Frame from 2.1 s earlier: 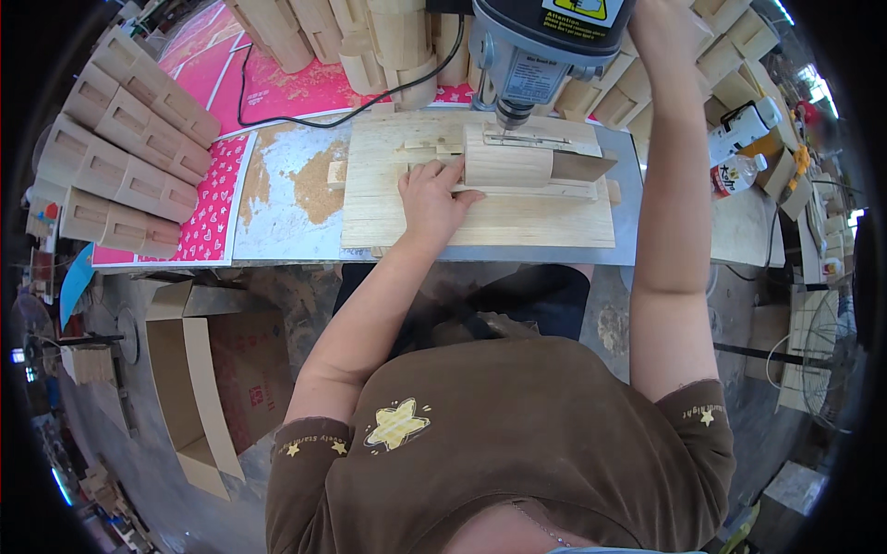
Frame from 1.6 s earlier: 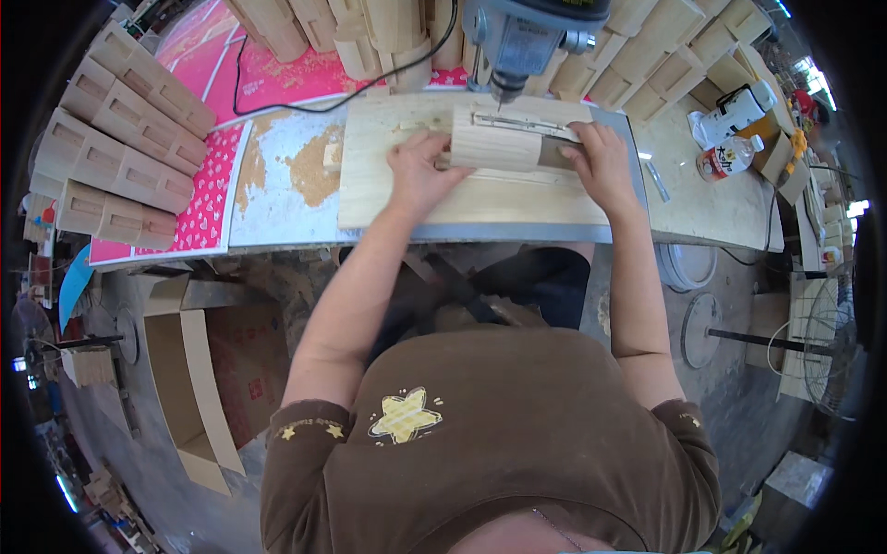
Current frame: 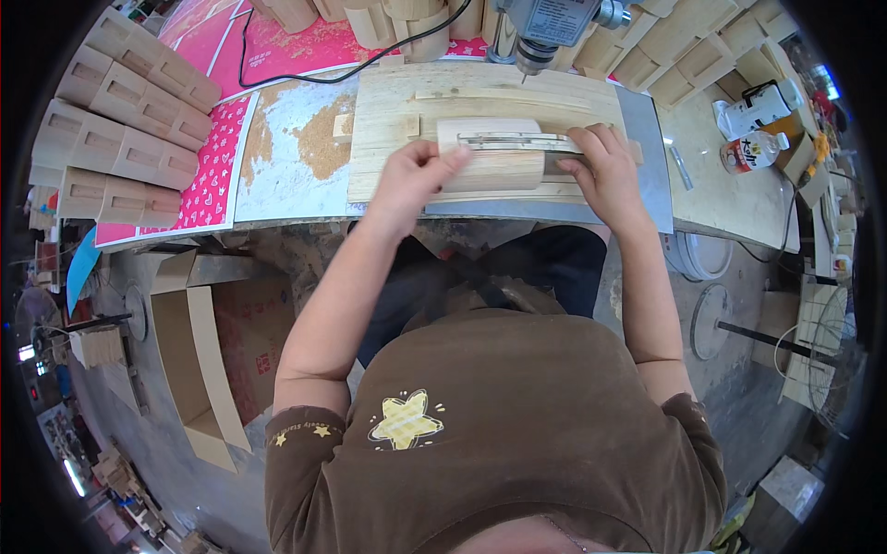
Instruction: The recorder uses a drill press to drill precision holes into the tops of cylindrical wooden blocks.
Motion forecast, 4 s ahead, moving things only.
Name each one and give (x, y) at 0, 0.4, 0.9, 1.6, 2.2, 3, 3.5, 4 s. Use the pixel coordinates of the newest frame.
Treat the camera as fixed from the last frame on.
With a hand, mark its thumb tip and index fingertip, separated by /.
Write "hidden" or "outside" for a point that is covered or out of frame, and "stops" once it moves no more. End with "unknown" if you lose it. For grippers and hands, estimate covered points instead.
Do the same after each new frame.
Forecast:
slotted wooden cylinder: (491, 154) (509, 116) (490, 106) (490, 111) (500, 110) (519, 111) (531, 112) (457, 115)
wooden jig with metal guide arm: (554, 162) (570, 130) (556, 118) (558, 120) (568, 121) (583, 124) (591, 127) (554, 132)
metal drill press feed lever: hidden hidden hidden (636, 46) (629, 53) (620, 60) hidden hidden
left hand: (459, 145)/(448, 158) (490, 172)/(458, 116) (469, 151)/(446, 107) (463, 153)/(445, 109) (478, 152)/(460, 108) unknown
right hand: (569, 162)/(575, 134) (575, 131)/(582, 102) (676, 44)/(688, 30) (646, 81)/(639, 78) outside (603, 103)/(599, 93) outside (591, 136)/(596, 113)

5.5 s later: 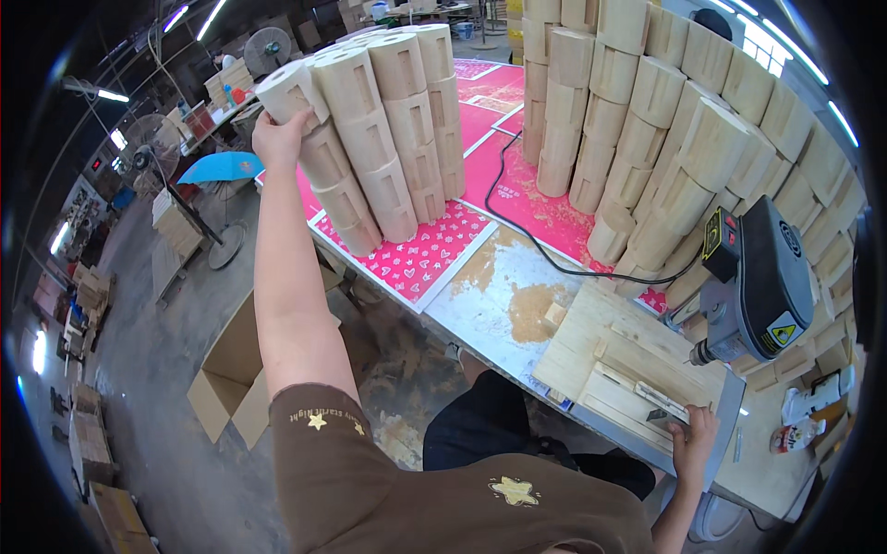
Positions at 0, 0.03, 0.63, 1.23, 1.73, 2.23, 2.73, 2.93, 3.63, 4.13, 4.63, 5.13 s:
pale slotted wooden cylinder: (610, 235) (610, 235) (610, 235) (610, 235) (604, 232) (582, 361) (612, 385) (632, 390) (666, 371) (648, 362) (647, 361) (654, 364)
wooden jig with metal guide arm: (646, 406) (646, 404) (640, 412) (646, 414) (640, 414) (649, 407) (658, 407) (662, 408) (690, 392) (681, 386) stops
metal drill press feed lever: hidden hidden hidden hidden hidden hidden hidden hidden hidden hidden (757, 360) (745, 374)
left hand: (310, 109)/(285, 107) (311, 110)/(285, 109) (330, 139)/(288, 136) (557, 226)/(533, 190) (599, 251)/(583, 213) (580, 347)/(580, 322) (622, 369)/(619, 352) (651, 349)/(640, 348) (631, 395)/(637, 349) (612, 381)/(623, 346) stops
right hand: (675, 429)/(688, 412) (675, 429)/(688, 412) (670, 431)/(684, 414) (672, 431)/(686, 414) (670, 432)/(684, 413) (677, 420)/(689, 402) (679, 419)/(692, 401) (679, 418)/(692, 400) (690, 393)/(704, 373) (790, 340)/(803, 326) (760, 376)/(758, 380) (727, 396)/(726, 392)

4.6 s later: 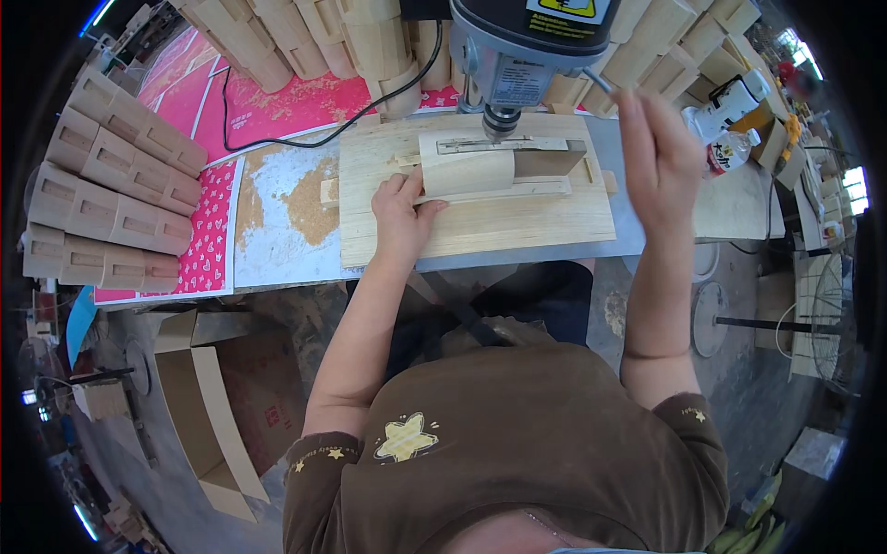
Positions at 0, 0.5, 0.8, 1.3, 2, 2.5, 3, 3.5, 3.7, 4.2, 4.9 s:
pale slotted wooden cylinder: (467, 162) (479, 160) (511, 160) (513, 160) (513, 158) (481, 171) (414, 222) (413, 223) (424, 211) (486, 195) (467, 161)
wooden jig with metal guide arm: (534, 162) (542, 165) (573, 166) (578, 166) (574, 164) (542, 173) (511, 216) (517, 219) (524, 210) (543, 199) (533, 163)
metal drill press feed lever: (599, 80) (599, 108) (604, 104) (613, 98) hidden hidden hidden hidden hidden hidden hidden
left hand: (444, 206)/(429, 168) (452, 206)/(438, 165) (472, 202)/(460, 162) (485, 202)/(470, 161) (482, 201)/(467, 161) (454, 202)/(437, 181) (375, 262)/(358, 239) (374, 205)/(378, 222) (387, 192)/(390, 213) (453, 201)/(438, 197) (448, 205)/(420, 163)
right hand: (618, 98)/(620, 105) (591, 145)/(587, 141) outside (626, 131)/(613, 137) outside (563, 170)/(575, 153) (562, 214)/(572, 192) (567, 212)/(576, 190) (572, 205)/(581, 184) (562, 198)/(569, 175) (623, 66)/(643, 39)

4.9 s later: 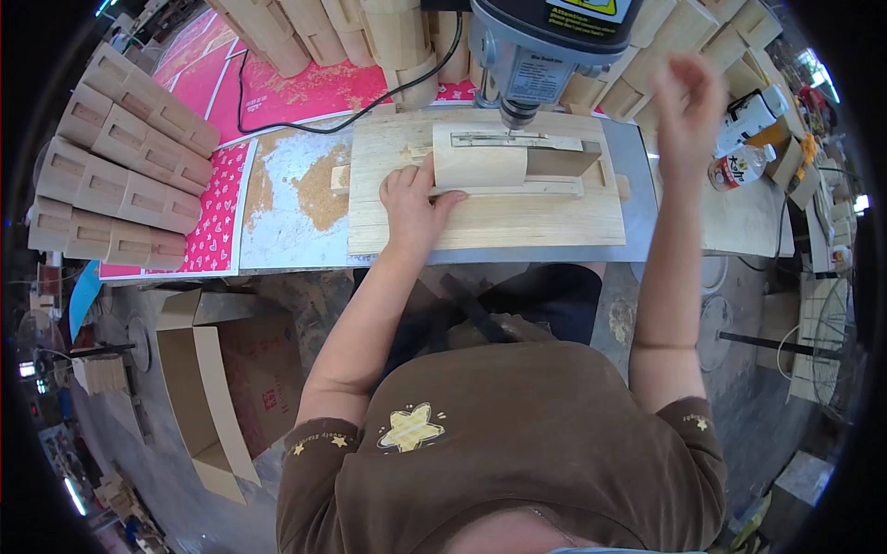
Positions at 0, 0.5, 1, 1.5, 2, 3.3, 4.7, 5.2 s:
pale slotted wooden cylinder: (480, 155) (479, 158) (484, 156) (525, 156) (521, 154) (409, 170) (503, 153) (484, 155)
wooden jig with metal guide arm: (546, 162) (545, 162) (550, 163) (587, 167) (576, 163) (547, 175) (559, 163) (551, 162)
metal drill press feed lever: hidden (624, 81) (608, 107) (658, 29) (607, 104) hidden hidden hidden
left hand: (459, 199)/(433, 155) (461, 198)/(435, 155) (465, 198)/(442, 153) (503, 197)/(481, 151) (495, 191)/(475, 147) (394, 197)/(380, 187) (481, 199)/(456, 151) (459, 196)/(443, 157)
right hand: (641, 69)/(663, 43) (654, 82)/(640, 85) (600, 144)/(598, 141) outside (599, 152)/(595, 141) (587, 174)/(593, 155) (569, 163)/(565, 132) (692, 0)/outside

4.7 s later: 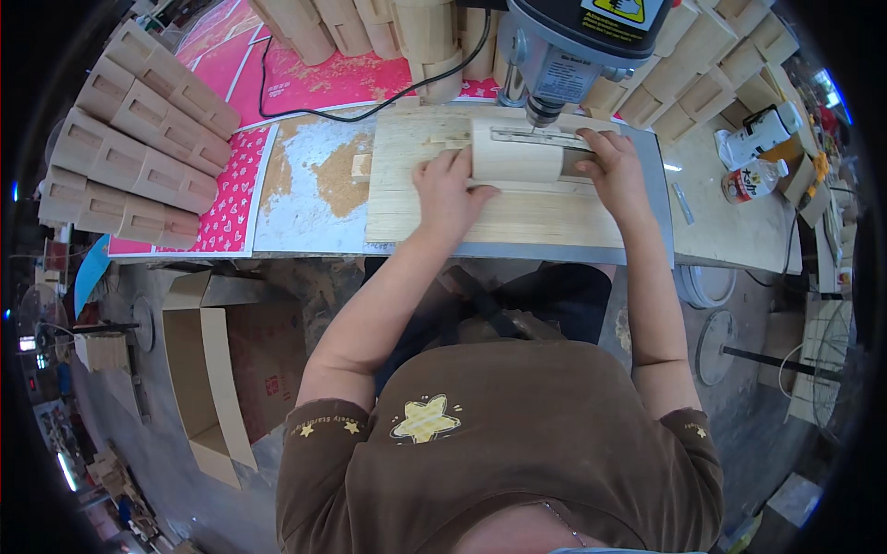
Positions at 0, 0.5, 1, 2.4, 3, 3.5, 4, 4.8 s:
pale slotted wooden cylinder: (517, 151) (498, 152) (494, 155) (532, 159) (525, 156) (455, 164) (271, 179) (244, 138)
wooden jig with metal guide arm: (572, 163) (564, 162) (562, 163) (588, 166) (588, 166) (541, 188) (550, 204) (540, 220)
metal drill press feed lever: hidden hidden (632, 89) (624, 110) (640, 43) hidden hidden hidden
left hand: (493, 196)/(471, 147) (472, 191)/(458, 152) (470, 193)/(457, 154) (505, 192)/(492, 154) (510, 189)/(490, 153) (416, 193)/(408, 160) (259, 196)/(241, 181) (238, 137)/(226, 127)
right hand: (582, 164)/(579, 133) (707, 9)/(691, 2) (648, 119)/(647, 105) (603, 147)/(603, 141) (640, 12)/(640, 19) (582, 188)/(585, 167) (597, 208)/(602, 181) (588, 225)/(597, 200)

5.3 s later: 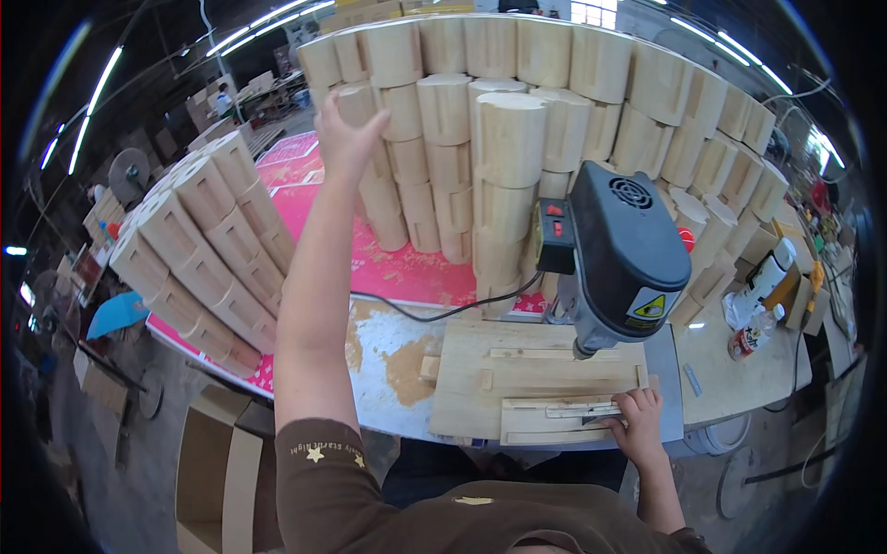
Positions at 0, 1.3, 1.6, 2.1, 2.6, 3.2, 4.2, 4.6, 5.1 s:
pinkish slotted wooden cylinder: (356, 107) (494, 410) (491, 411) (535, 400) (539, 358) (536, 361) (561, 363) stops
wooden jig with metal guide arm: (568, 420) (575, 409) (580, 414) (588, 411) (589, 372) (594, 371) (616, 371) stops
metal drill press feed lever: hidden hidden hidden hidden hidden (673, 278) (650, 319) (641, 333) (662, 268)
left hand: (385, 120)/(333, 96) (494, 408)/(495, 384) (508, 408)/(513, 390) (499, 369)/(497, 373) (524, 400)/(509, 363) (521, 399)/(507, 362) (551, 398)/(540, 362) (545, 399)/(534, 363) (543, 398)/(532, 367)
right hand: (605, 422)/(616, 401) (607, 406)/(614, 385) (608, 408)/(612, 391) (595, 411)/(599, 391) (593, 369)/(598, 346) (681, 236)/(675, 239) (685, 217)/(680, 225) (628, 370)/(625, 362) (675, 225)/(672, 233)

